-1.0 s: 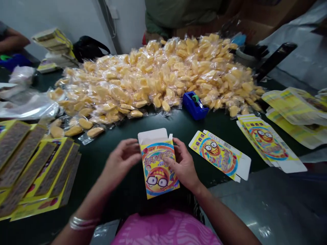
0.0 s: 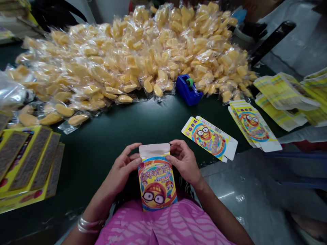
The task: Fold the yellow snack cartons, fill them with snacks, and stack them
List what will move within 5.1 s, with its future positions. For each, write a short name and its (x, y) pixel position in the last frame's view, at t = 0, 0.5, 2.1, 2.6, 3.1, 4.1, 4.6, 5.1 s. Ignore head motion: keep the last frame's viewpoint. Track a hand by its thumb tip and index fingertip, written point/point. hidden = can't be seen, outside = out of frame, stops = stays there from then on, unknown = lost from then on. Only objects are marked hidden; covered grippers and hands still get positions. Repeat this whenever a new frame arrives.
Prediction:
small strip of clear tape: hidden hidden hidden (201, 92) (199, 98) (138, 134) (149, 149) (151, 151)
left hand: (143, 157)/(141, 147) (152, 159)/(146, 160) unknown
right hand: (165, 157)/(168, 149) (167, 160)/(170, 161) (198, 82)/(199, 87) (198, 88)/(200, 92) (195, 94)/(195, 95) (152, 163)/(151, 137) (157, 150)/(151, 151) (151, 161)/(153, 148)

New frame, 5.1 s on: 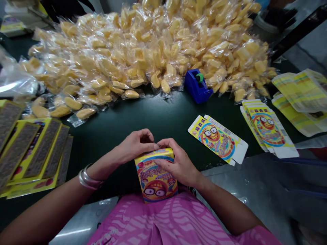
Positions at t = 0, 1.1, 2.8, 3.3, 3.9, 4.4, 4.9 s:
yellow printed snack carton: (218, 140) (218, 140) (218, 140) (218, 140) (210, 150) (199, 151) (176, 123)
left hand: (160, 143)/(152, 142) (154, 144)/(153, 155) unknown

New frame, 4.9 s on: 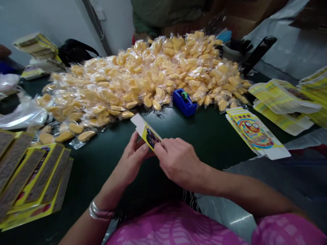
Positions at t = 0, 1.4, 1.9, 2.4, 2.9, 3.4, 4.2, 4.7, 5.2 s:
yellow printed snack carton: (152, 138) (171, 155) (146, 158) (130, 169) (140, 167) (145, 177) (145, 156) (138, 165) (140, 185)
right hand: (160, 153)/(159, 152) (148, 159)/(155, 149) (158, 146)/(159, 149) (151, 152)/(151, 152) (160, 155)/(161, 135) (161, 161)/(159, 157) (162, 155)/(165, 158) (167, 156)/(167, 155) (168, 168)/(165, 154)

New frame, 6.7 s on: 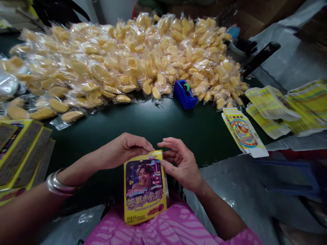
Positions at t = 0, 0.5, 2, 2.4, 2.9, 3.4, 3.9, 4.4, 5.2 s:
yellow printed snack carton: (145, 189) (149, 182) (149, 160) (153, 171) (155, 169) (158, 170) (156, 171) (157, 172) (156, 178)
small strip of clear tape: hidden hidden (194, 103) (178, 108) (145, 117) (155, 139) (156, 137) (156, 143) (154, 148)
left hand: (153, 152)/(155, 158) (142, 146)/(145, 146) (140, 132)/(139, 133) (143, 132)/(144, 132) (148, 113)/(146, 115) (156, 134)/(157, 141) (155, 122)/(154, 135) (155, 131)/(156, 143) (159, 149)/(154, 144)
right hand: (159, 162)/(162, 143) (166, 150)/(165, 148) (189, 103)/(188, 104) (153, 150)/(151, 131) (154, 149)/(156, 124) (165, 137)/(156, 142) (155, 151)/(157, 140) (156, 147)/(157, 143) (156, 160)/(155, 147)

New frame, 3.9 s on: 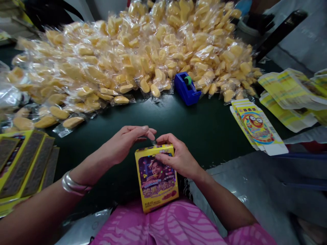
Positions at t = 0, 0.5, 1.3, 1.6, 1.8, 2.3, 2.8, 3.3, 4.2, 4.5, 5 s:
yellow printed snack carton: (157, 178) (158, 180) (156, 187) (155, 188) (155, 185) (159, 185) (158, 183) (155, 176) (158, 172) (145, 163) (161, 135)
small strip of clear tape: (154, 142) (155, 148) (154, 154) (153, 154) (153, 152) hidden hidden hidden hidden hidden hidden
left hand: (152, 127)/(153, 139) (153, 135)/(155, 147) (159, 155)/(154, 149) (157, 155)/(153, 149) (156, 153)/(150, 150) (152, 156)/(151, 157) (160, 162)/(158, 152) (149, 172)/(152, 151) (150, 177)/(152, 158) (148, 147)/(150, 145) (113, 110)/(115, 99)
right hand: (155, 156)/(157, 144) (155, 153)/(157, 147) (156, 167)/(155, 152) (156, 167)/(151, 148) (157, 166)/(151, 146) (160, 163)/(154, 146) (163, 164)/(157, 145) (154, 174)/(160, 163) (160, 163)/(166, 153) (171, 160)/(168, 135) (174, 137)/(175, 129)

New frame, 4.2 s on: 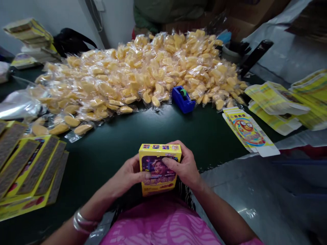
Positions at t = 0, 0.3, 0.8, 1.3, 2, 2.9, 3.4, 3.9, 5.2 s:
yellow printed snack carton: (159, 169) (147, 163) (161, 139) (164, 139) (166, 142) stops
clear-wrapped yellow snacks: (126, 110) (126, 110) (121, 108) (133, 123) (138, 136) (146, 137) hidden hidden hidden
clear-wrapped yellow snacks: hidden hidden hidden hidden hidden hidden hidden (146, 100) (144, 143)
left hand: (152, 172)/(153, 158) (150, 148)/(152, 148) (120, 118)/(121, 109) (129, 124)/(134, 125) (137, 137)/(139, 132) (144, 132)/(143, 125) (152, 137)/(156, 131) (152, 108)/(153, 103) (144, 141)/(150, 142)
right hand: (161, 159)/(166, 151) (171, 160)/(167, 136) (173, 140)/(174, 134) (176, 155)/(171, 133) (178, 157)/(172, 136) (178, 157)/(173, 136) (176, 156)/(171, 137) stops

